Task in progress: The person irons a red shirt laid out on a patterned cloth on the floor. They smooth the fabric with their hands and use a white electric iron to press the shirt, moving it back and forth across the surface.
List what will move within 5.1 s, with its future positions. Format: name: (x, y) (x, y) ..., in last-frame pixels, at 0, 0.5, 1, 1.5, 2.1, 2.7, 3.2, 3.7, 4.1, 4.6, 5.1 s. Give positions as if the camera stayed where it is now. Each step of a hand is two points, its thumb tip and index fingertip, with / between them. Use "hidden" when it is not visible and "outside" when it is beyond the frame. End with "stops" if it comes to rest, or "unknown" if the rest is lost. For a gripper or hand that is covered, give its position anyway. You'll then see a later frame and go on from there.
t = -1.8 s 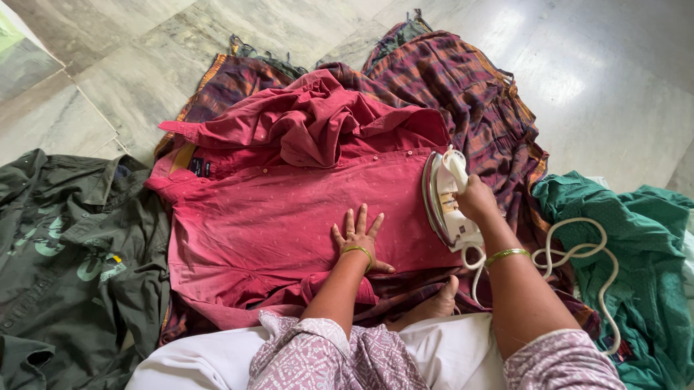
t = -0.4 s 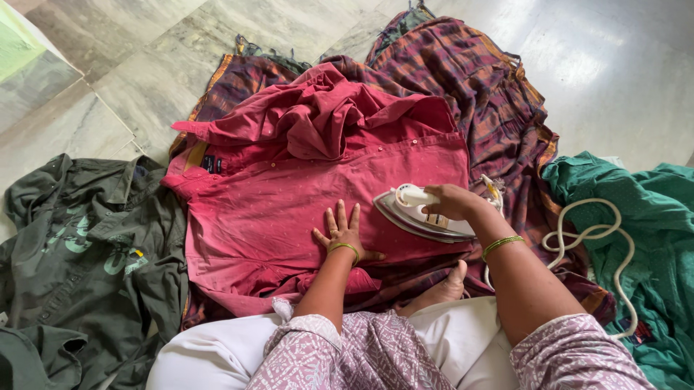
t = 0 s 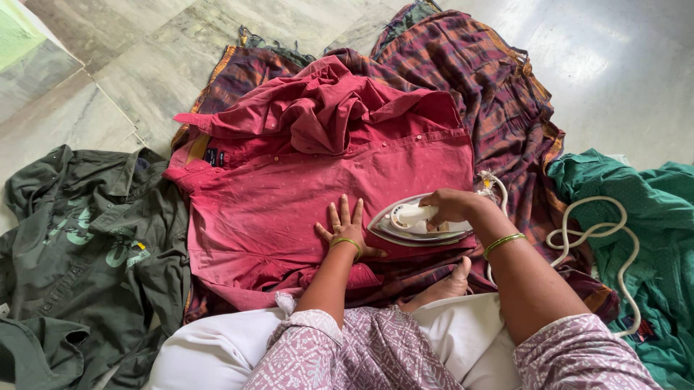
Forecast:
white electric iron: (421, 220) (415, 226) (435, 223) (422, 227) (429, 212) (426, 213) (427, 208) (430, 202) (432, 204) (432, 192) (436, 183)
left hand: (386, 259)/(359, 198) (377, 260)/(357, 198) (376, 259)/(355, 197) (372, 261)/(350, 198) (368, 263)/(344, 203) (383, 278)/(387, 237) (394, 281)/(400, 243) (402, 292)/(405, 248) (401, 288)/(404, 248) (387, 260)/(379, 221) (391, 265)/(380, 224)
right hand: (430, 231)/(420, 206) (427, 236)/(414, 212) (452, 233)/(436, 210) (437, 236)/(424, 215) (430, 216)/(434, 197) (420, 210)/(431, 193) (418, 203)/(430, 194) (418, 188)/(437, 183) (419, 187)/(439, 189) (424, 170)/(442, 172) (434, 159)/(450, 163)

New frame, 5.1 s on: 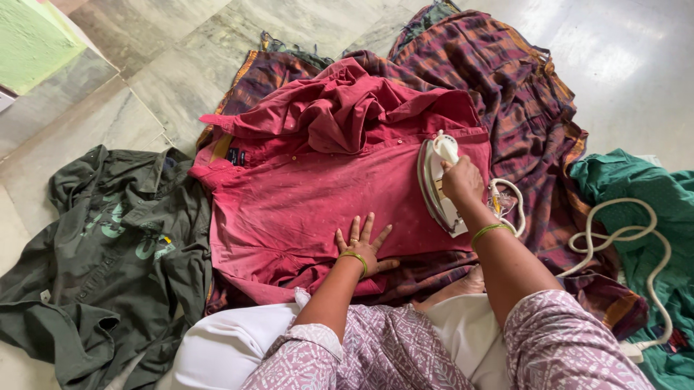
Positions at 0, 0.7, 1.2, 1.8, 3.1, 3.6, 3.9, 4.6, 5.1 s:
white electric iron: (446, 185) (454, 186) (457, 188) (463, 193) (471, 195) (464, 204) (459, 188) (449, 188) (440, 188)
right hand: (443, 162)/(460, 165) (448, 173)/(459, 173) (452, 176)/(463, 178) (459, 178)/(471, 183) (470, 182)/(486, 185) (460, 189)/(476, 192) (456, 173)/(469, 176) (448, 173)/(460, 175) (438, 176)/(451, 177)

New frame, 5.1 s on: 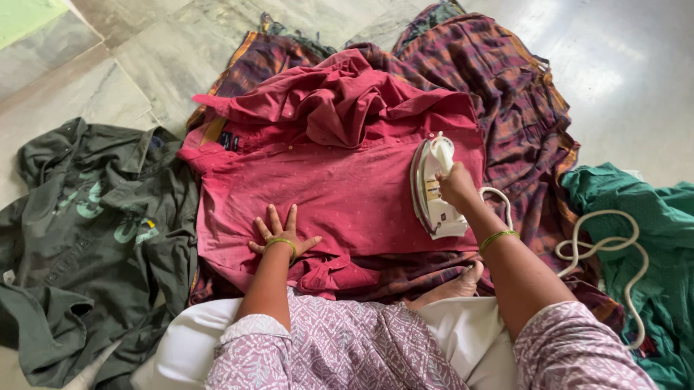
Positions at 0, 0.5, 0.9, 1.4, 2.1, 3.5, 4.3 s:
white electric iron: (438, 187) (432, 194) (429, 201) (415, 197) (402, 210) (412, 198) (406, 199)
left hand: (320, 243)/(292, 207) (300, 251)/(274, 214) (359, 237)/(348, 197) (352, 255)/(337, 200) (325, 285)/(328, 263) (343, 275)/(356, 248) (362, 260)/(362, 224)
right hand: (437, 176)/(449, 177) (428, 181)/(439, 180) (419, 180)/(438, 182) (409, 179)/(428, 182) (392, 205)/(404, 188) (404, 188)/(420, 174) (402, 191)/(418, 178)

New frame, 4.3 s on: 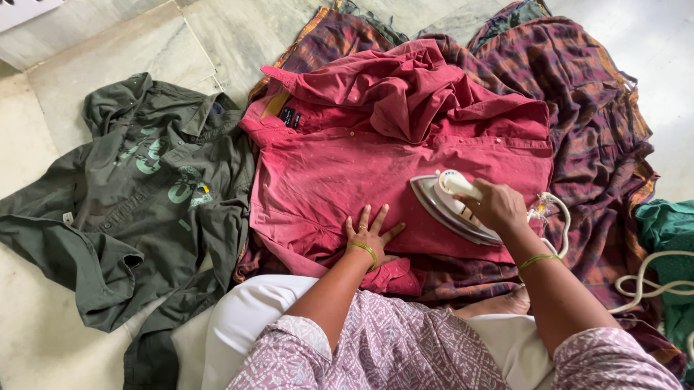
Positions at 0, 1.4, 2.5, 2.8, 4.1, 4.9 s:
white electric iron: (457, 207) (467, 202) (502, 194) (499, 197) (504, 196) (528, 196)
left hand: (400, 260)/(405, 224) (401, 259)/(403, 221) (398, 259)/(401, 222) (398, 260)/(402, 222) (416, 232)/(413, 187) (415, 233)/(414, 187)
right hand: (455, 198)/(473, 187) (470, 182)/(486, 188) (508, 168)/(523, 181) (506, 171)/(519, 189) (512, 183)/(521, 188) (536, 179)/(548, 186)

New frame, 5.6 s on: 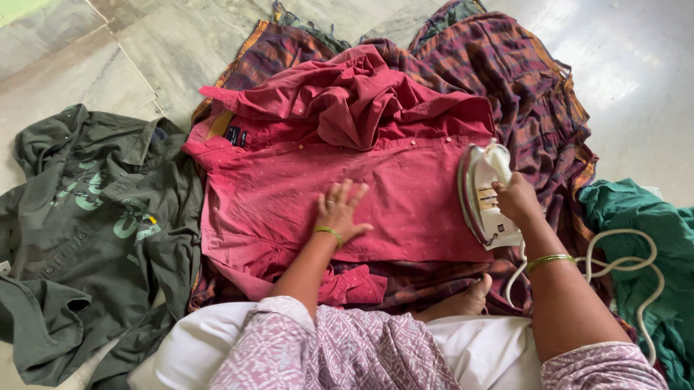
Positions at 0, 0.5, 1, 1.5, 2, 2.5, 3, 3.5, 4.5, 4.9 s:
white electric iron: (488, 196) (463, 206) (395, 224) (360, 232) (351, 236) (352, 218) (363, 207) (366, 201) stops
left hand: (376, 228)/(365, 181) (331, 243)/(309, 190) (320, 255)/(298, 196) (316, 262)/(296, 196) (315, 264)/(294, 199) (314, 266)/(293, 199) (312, 268)/(294, 199) (313, 267)/(294, 198) (333, 155)/(333, 152) (325, 134)/(326, 137)
right hand: (494, 183)/(505, 185) (463, 196)/(473, 189) (392, 221)/(401, 208) (362, 229)/(367, 213) (351, 235)/(357, 217) (353, 210)/(363, 202) (361, 196)/(375, 189) (364, 187)/(375, 178) (373, 190)/(388, 194) (370, 187)/(387, 190)

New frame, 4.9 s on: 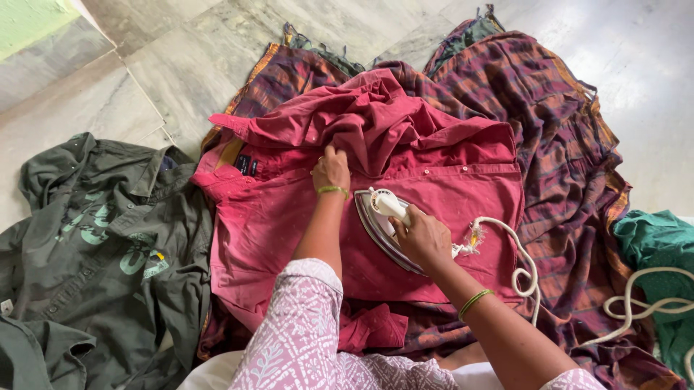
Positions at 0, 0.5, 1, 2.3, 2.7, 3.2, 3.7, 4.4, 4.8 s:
white electric iron: (390, 227) (407, 222) (416, 223) (421, 224) (394, 241) (378, 244) (373, 234) (361, 250) (332, 268)
left hand: (341, 157)/(342, 159) (370, 209)/(370, 180) (375, 233)/(369, 176) (301, 261)/(271, 206) (300, 262)/(268, 207) (300, 267)/(266, 209) (294, 279)/(266, 209) (301, 291)/(255, 240) (300, 294)/(253, 241)
right hand: (391, 217)/(409, 219) (407, 209)/(423, 218) (418, 205)/(434, 216) (420, 211)/(437, 216) (391, 234)/(406, 226) (375, 239)/(391, 230) (372, 225)/(385, 214) (356, 245)/(376, 235) (327, 261)/(344, 251)

